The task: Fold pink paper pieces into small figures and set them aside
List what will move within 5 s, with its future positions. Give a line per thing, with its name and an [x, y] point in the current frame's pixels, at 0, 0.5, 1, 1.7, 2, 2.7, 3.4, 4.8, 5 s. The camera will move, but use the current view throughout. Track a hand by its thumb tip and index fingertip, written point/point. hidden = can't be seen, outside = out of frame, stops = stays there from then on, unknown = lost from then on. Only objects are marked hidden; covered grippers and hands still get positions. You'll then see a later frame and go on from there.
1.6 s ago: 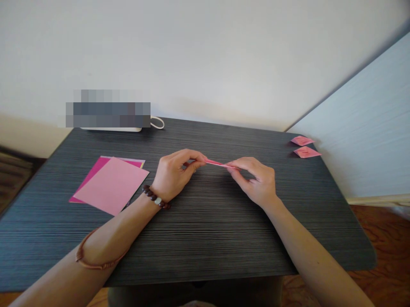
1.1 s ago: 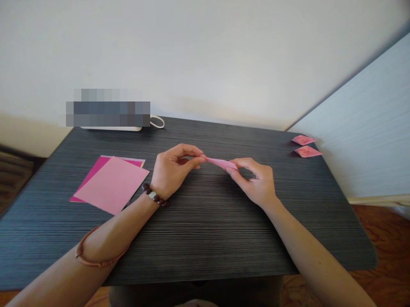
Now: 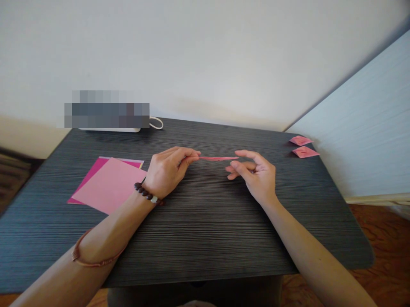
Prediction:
folded pink origami paper: [217, 159] [216, 162] [215, 163] [217, 160] [214, 162] [215, 159] [211, 163] [213, 172] [213, 171]
left hand: [196, 157]/[200, 159] [201, 158]/[199, 158] [201, 158]/[200, 160] [201, 156]/[202, 154] [202, 156]/[200, 157] [199, 153]/[199, 150] [201, 153]/[206, 156] [213, 168]/[215, 160] [213, 171]/[214, 160]
right hand: [233, 164]/[236, 154] [236, 162]/[233, 161] [236, 161]/[233, 160] [236, 158]/[234, 159] [234, 160]/[232, 160] [236, 159]/[233, 158] [223, 174]/[225, 171] [216, 179]/[219, 176] [216, 178]/[220, 183]

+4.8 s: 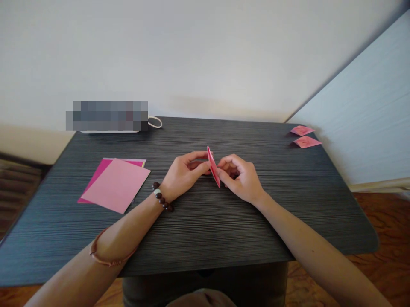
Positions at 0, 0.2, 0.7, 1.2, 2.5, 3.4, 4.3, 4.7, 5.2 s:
folded pink origami paper: [213, 167] [214, 166] [215, 164] [210, 171] [209, 174] [215, 177] [212, 174] [211, 171] [213, 170]
left hand: [213, 163]/[215, 155] [214, 166]/[214, 155] [213, 166]/[215, 156] [207, 167]/[214, 158] [205, 170]/[210, 166] [208, 183]/[219, 172] [209, 171]/[212, 163] [213, 167]/[214, 163] [214, 163]/[213, 162]
right hand: [217, 174]/[219, 170] [217, 173]/[221, 178] [218, 170]/[224, 178] [216, 173]/[219, 180] [219, 172]/[213, 171] [225, 185]/[216, 174] [217, 173]/[219, 172] [218, 169]/[219, 168] [221, 168]/[224, 177]

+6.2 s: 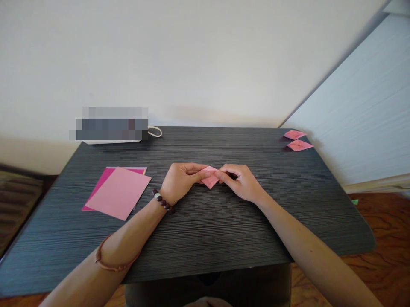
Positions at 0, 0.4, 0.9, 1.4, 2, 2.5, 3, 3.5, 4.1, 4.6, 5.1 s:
left hand: [212, 173]/[212, 169] [212, 175]/[213, 169] [213, 175]/[213, 170] [213, 175]/[213, 171] [213, 175]/[213, 171] [213, 173]/[213, 172] [212, 171]/[213, 172] [217, 181]/[214, 177] [218, 183]/[216, 180] [218, 183]/[217, 182] [218, 177]/[218, 182]
right hand: [217, 175]/[219, 182] [216, 177]/[216, 179] [216, 176]/[215, 179] [215, 176]/[215, 177] [216, 175]/[215, 177] [217, 174]/[215, 178] [217, 174]/[214, 176] [218, 170]/[215, 171] [218, 168]/[215, 172] [218, 167]/[216, 171] [216, 169]/[213, 169]

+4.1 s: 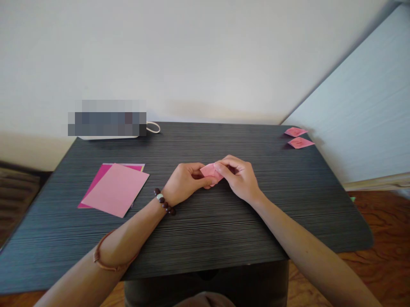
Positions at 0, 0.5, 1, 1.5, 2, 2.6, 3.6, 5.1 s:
left hand: [218, 181]/[215, 177] [217, 180]/[216, 180] [217, 175]/[217, 180] [218, 180]/[215, 182] [211, 178]/[204, 167] [211, 181]/[208, 179] [217, 182]/[214, 172] [212, 188]/[216, 181]
right hand: [217, 165]/[214, 170] [217, 164]/[215, 169] [215, 166]/[212, 166] [217, 165]/[214, 171] [217, 165]/[217, 170] [214, 171]/[216, 171] [220, 175]/[219, 173] [224, 180]/[219, 173]

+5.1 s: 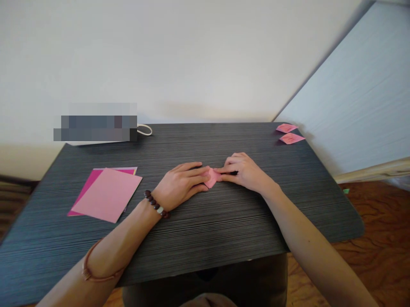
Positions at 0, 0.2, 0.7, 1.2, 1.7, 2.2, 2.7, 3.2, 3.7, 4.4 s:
left hand: [207, 187]/[211, 181] [207, 185]/[211, 180] [206, 183]/[211, 179] [204, 177]/[204, 176] [203, 175]/[201, 175] [202, 173]/[199, 176] [204, 175]/[208, 171] [206, 174]/[206, 172] [208, 175]/[207, 172] [204, 176]/[208, 171]
right hand: [219, 179]/[213, 173] [218, 181]/[214, 174] [216, 178]/[213, 178] [215, 174]/[214, 175] [214, 171]/[218, 175] [214, 171]/[218, 174] [215, 172]/[218, 172] [213, 172]/[216, 170] [220, 172]/[219, 171] [220, 174]/[208, 178]

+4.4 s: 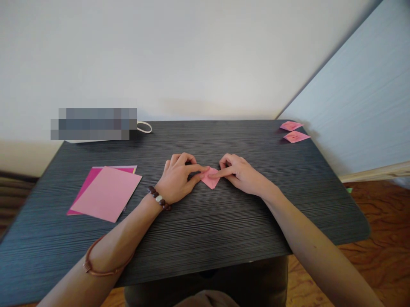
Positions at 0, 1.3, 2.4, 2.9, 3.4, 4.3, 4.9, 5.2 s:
folded pink origami paper: [211, 177] [209, 178] [207, 167] [207, 174] [206, 175] [207, 179] stops
left hand: [205, 175]/[209, 170] [200, 177]/[210, 176] [198, 165]/[201, 158] [205, 175]/[203, 163] [201, 174]/[203, 170] [196, 181]/[204, 180] [194, 186]/[205, 182] [191, 191]/[209, 184]
right hand: [221, 173]/[209, 177] [219, 176]/[209, 173] [215, 170]/[214, 174] [212, 171]/[214, 174] [212, 176]/[214, 174] [219, 178]/[210, 180] [224, 185]/[213, 180] [221, 184]/[208, 176]

